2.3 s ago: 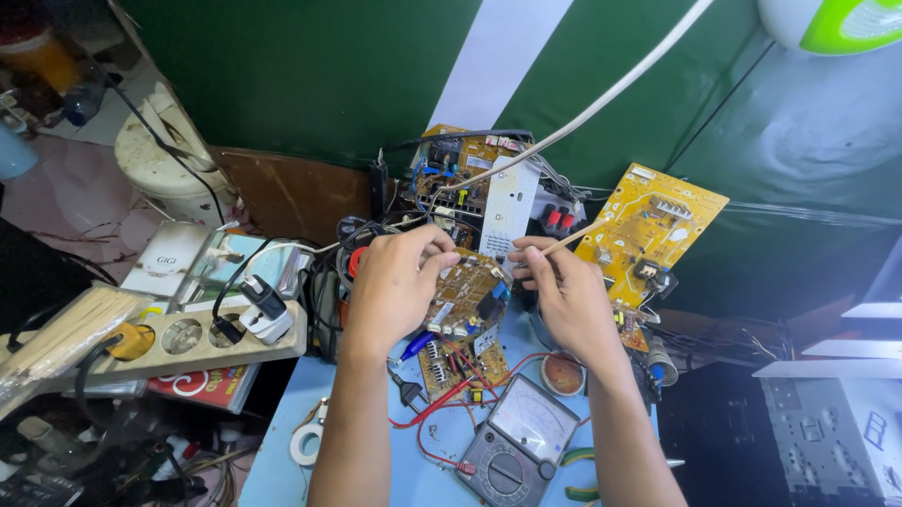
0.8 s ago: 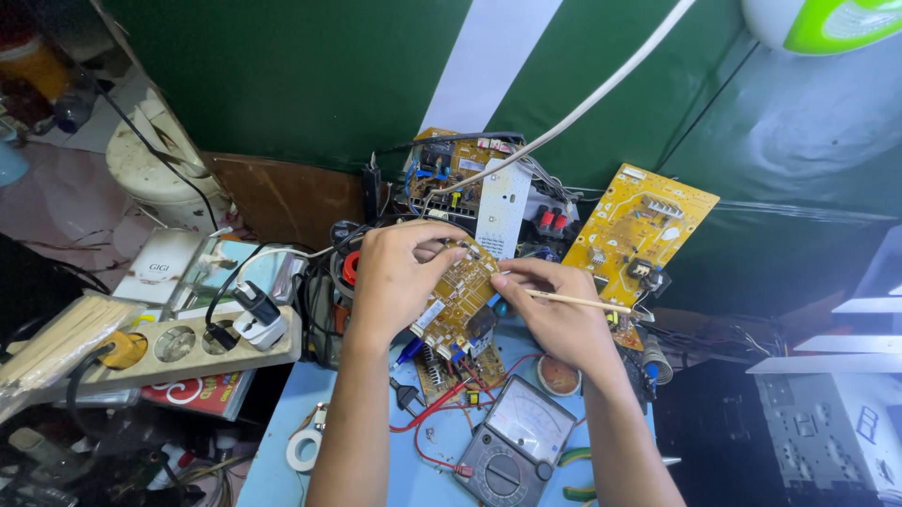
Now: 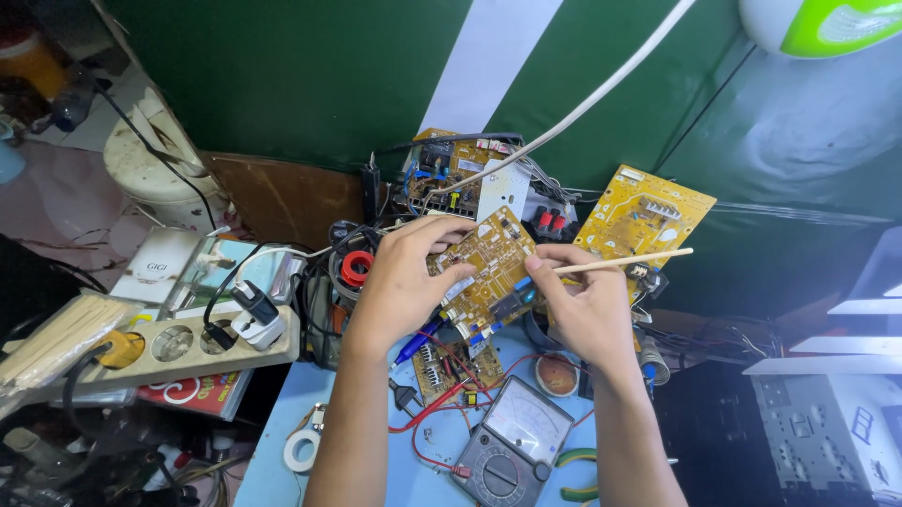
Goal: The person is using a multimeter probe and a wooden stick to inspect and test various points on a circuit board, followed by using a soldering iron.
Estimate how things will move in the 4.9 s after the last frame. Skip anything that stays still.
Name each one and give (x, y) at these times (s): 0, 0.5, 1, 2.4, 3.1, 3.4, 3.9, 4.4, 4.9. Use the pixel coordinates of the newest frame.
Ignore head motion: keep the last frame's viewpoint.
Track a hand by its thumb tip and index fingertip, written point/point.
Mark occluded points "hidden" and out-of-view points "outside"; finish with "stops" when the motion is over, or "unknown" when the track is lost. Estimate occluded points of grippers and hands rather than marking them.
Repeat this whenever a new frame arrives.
brown circuit board with green underside: (488, 275) (506, 253) (503, 249) (490, 263) (490, 263) (490, 263) (490, 264) (490, 265) (474, 290)
thin wooden stick: (615, 262) (639, 265) (633, 263) (582, 280) (585, 271) (589, 257) (592, 251) (554, 230) (527, 247)
left hand: (472, 268)/(474, 229) (473, 272)/(468, 225) (498, 318)/(478, 198) (457, 307)/(478, 226) (457, 309)/(478, 225) (458, 309)/(478, 226) (459, 310)/(476, 224) (484, 331)/(473, 217) (478, 292)/(474, 236)
right hand: (528, 265)/(531, 259) (555, 249)/(562, 240) (545, 247)/(552, 239) (528, 251)/(527, 238) (522, 250)/(531, 228) (540, 240)/(535, 226) (543, 235)/(533, 235) (533, 252)/(525, 246) (514, 279)/(507, 269)

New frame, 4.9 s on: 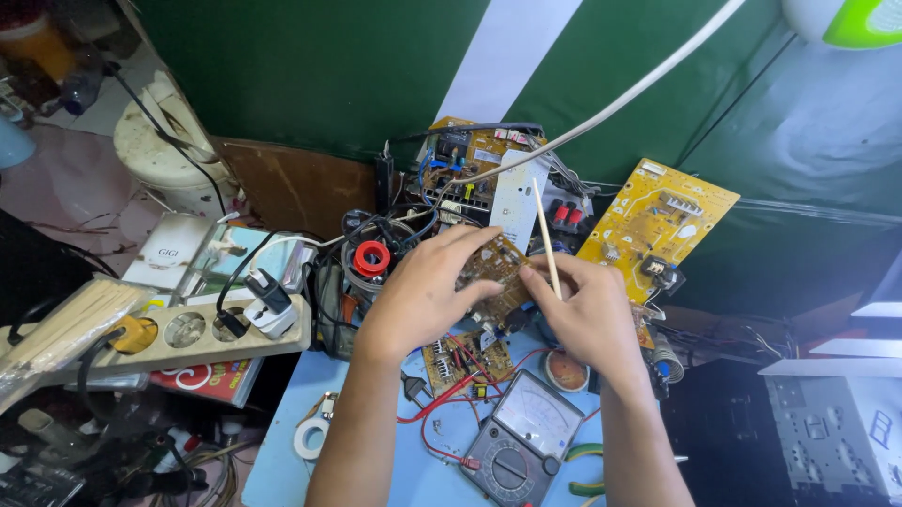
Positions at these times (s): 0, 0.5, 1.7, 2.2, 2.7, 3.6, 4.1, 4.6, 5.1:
brown circuit board with green underside: (492, 284) (480, 316) (501, 327) (505, 305) (496, 303) (485, 313) stops
thin wooden stick: (547, 242) (507, 263) (533, 262) (577, 254) (565, 241) (538, 243) (537, 241) (542, 236) (545, 232)
left hand: (498, 287)/(493, 229) (463, 283)/(471, 287) (487, 268)/(494, 250) (483, 245)/(500, 233) (460, 258)/(476, 240) (462, 264)/(478, 240) (458, 260)/(474, 240) (471, 252)/(482, 243) (469, 253)/(480, 240)
right hand: (532, 274)/(525, 264) (503, 296)/(499, 296) (526, 307)/(538, 305) (558, 288)/(570, 296) (536, 270)/(551, 275) (520, 269)/(519, 250) (520, 268)/(516, 255) (522, 263)/(519, 250) (528, 265)/(524, 253)

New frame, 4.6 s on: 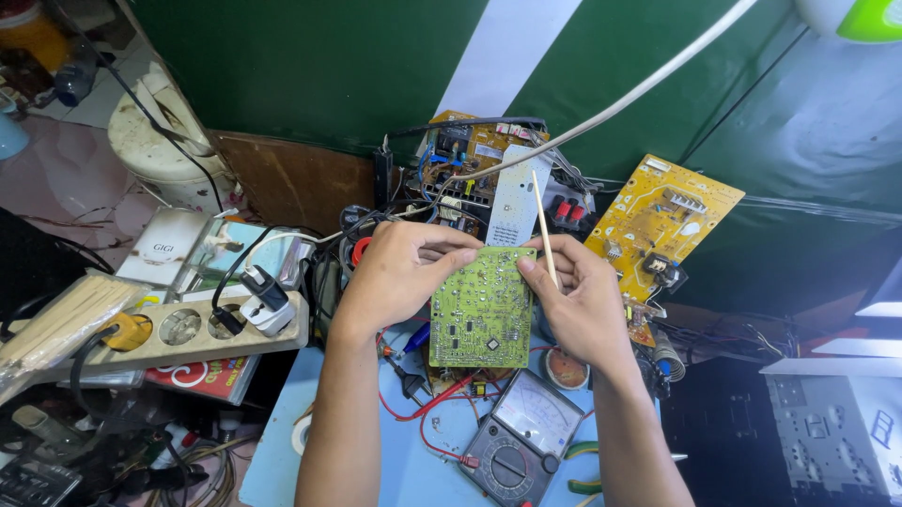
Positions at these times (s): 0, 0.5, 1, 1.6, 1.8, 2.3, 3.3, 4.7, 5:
brown circuit board with green underside: (481, 308) (486, 310) (483, 308) (482, 306) (480, 308) (485, 302) (497, 288) (521, 290) (507, 304)
thin wooden stick: (544, 234) (547, 230) (544, 228) (544, 229) (543, 233) (551, 229) (569, 221) (600, 208) (590, 212)
left hand: (472, 250)/(483, 240) (470, 251)/(481, 238) (468, 253)/(480, 240) (468, 252)/(480, 237) (464, 251)/(479, 239) (493, 269)/(484, 233) (497, 252)/(490, 218) (499, 285)/(505, 268) (503, 287)/(508, 274)
right hand: (524, 261)/(521, 247) (530, 263)/(526, 250) (535, 261)/(525, 249) (532, 258)/(524, 248) (527, 261)/(524, 253) (532, 255)/(529, 247) (548, 246)/(545, 238) (575, 222)/(568, 208) (564, 225)/(562, 212)

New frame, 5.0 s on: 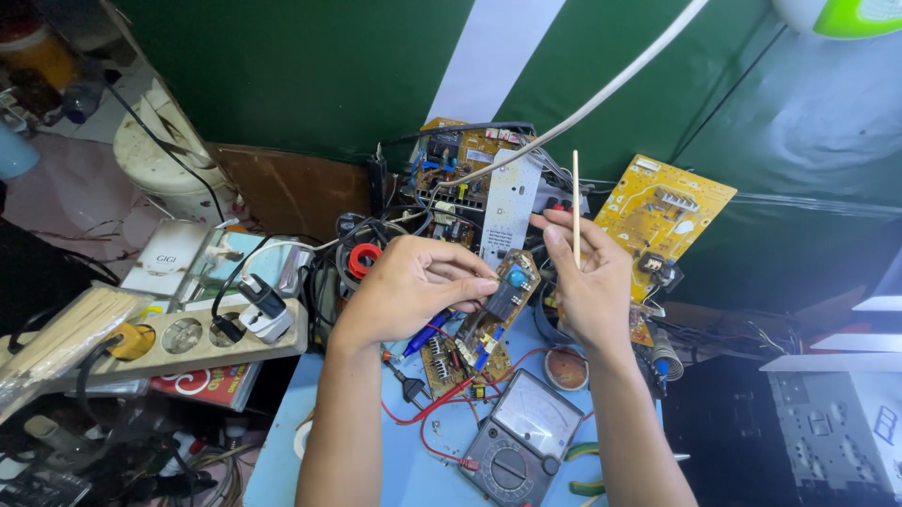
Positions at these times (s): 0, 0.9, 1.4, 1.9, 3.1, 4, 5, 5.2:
thin wooden stick: (576, 214) (555, 235) (551, 236) (547, 236) (539, 236) (544, 235) (535, 236) (534, 238)
left hand: (492, 290)/(497, 277) (496, 279)/(499, 254) (502, 300)/(505, 244) (495, 306)/(502, 221) (475, 267)/(484, 247) (477, 271)/(492, 252) (478, 270)/(495, 242) (478, 274)/(498, 250)
right hand: (551, 228)/(550, 214) (530, 269)/(540, 267) (527, 271)/(535, 270) (518, 275)/(531, 272) (519, 275)/(528, 273) (525, 274)/(529, 270) (517, 278)/(523, 273) (516, 280)/(523, 274)

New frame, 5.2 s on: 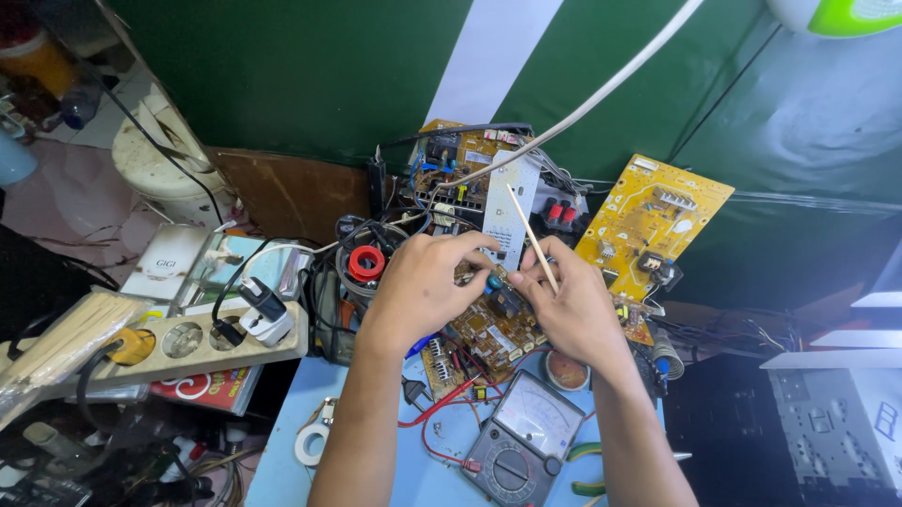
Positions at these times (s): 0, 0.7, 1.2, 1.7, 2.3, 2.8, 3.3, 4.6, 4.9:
brown circuit board with green underside: (495, 320) (490, 321) (491, 321) (504, 299) (515, 300) (512, 292) (491, 296) (495, 302) (498, 321)
thin wooden stick: (533, 238) (527, 241) (529, 242) (559, 229) (568, 228) (577, 226) (550, 230) (543, 244) (517, 260)
left hand: (478, 274)/(497, 250) (479, 271)/(499, 250) (484, 270)/(499, 253) (515, 311)/(499, 221) (551, 349)/(541, 207) (537, 345)/(523, 199) (505, 306)/(490, 186) (491, 270)/(491, 221) (493, 282)/(500, 254)
right hand: (516, 280)/(522, 274) (514, 283)/(521, 274) (518, 281)/(523, 278) (538, 265)/(545, 265) (542, 268)/(549, 270) (533, 259)/(543, 254) (512, 260)/(521, 253) (531, 283)/(524, 264) (518, 293)/(504, 280)

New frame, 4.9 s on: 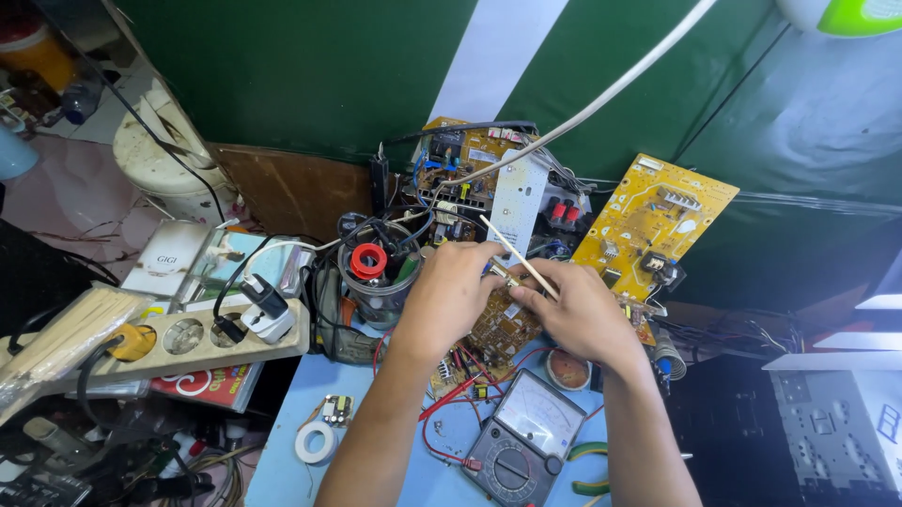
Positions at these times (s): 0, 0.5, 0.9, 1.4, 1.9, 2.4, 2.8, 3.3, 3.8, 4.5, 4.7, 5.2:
brown circuit board with green underside: (500, 318) (495, 322) (495, 319) (493, 323) (493, 334) (497, 340) (491, 328) (489, 316) (520, 301) (528, 267) stops
thin wooden stick: (520, 258) (511, 244) (501, 238) (574, 225) (438, 200) (412, 213) (430, 213) stops
red multimeter probe: (450, 397) (450, 397) (450, 397) (450, 397) (450, 397) (450, 397) (450, 397) (453, 396) (435, 409) (436, 376) (442, 363) (449, 354)
left hand: (496, 279)/(503, 252) (479, 279)/(465, 272) (483, 288)/(473, 252) (502, 307)/(490, 269) (517, 323)/(493, 299) (496, 322)/(485, 316) (485, 320)/(492, 263) (478, 306)/(481, 299) (499, 283)/(496, 281) (492, 251)/(498, 239) stops
right hand: (521, 290)/(507, 277) (500, 284)/(504, 264) (518, 267)/(514, 256) (549, 235)/(555, 221) (435, 209)/(437, 193) (408, 232)/(408, 222) (506, 263)/(512, 265) (473, 382)/(477, 375) (470, 377)/(457, 388) (480, 349)/(473, 342) (475, 348)/(473, 341) (486, 356)/(478, 334)

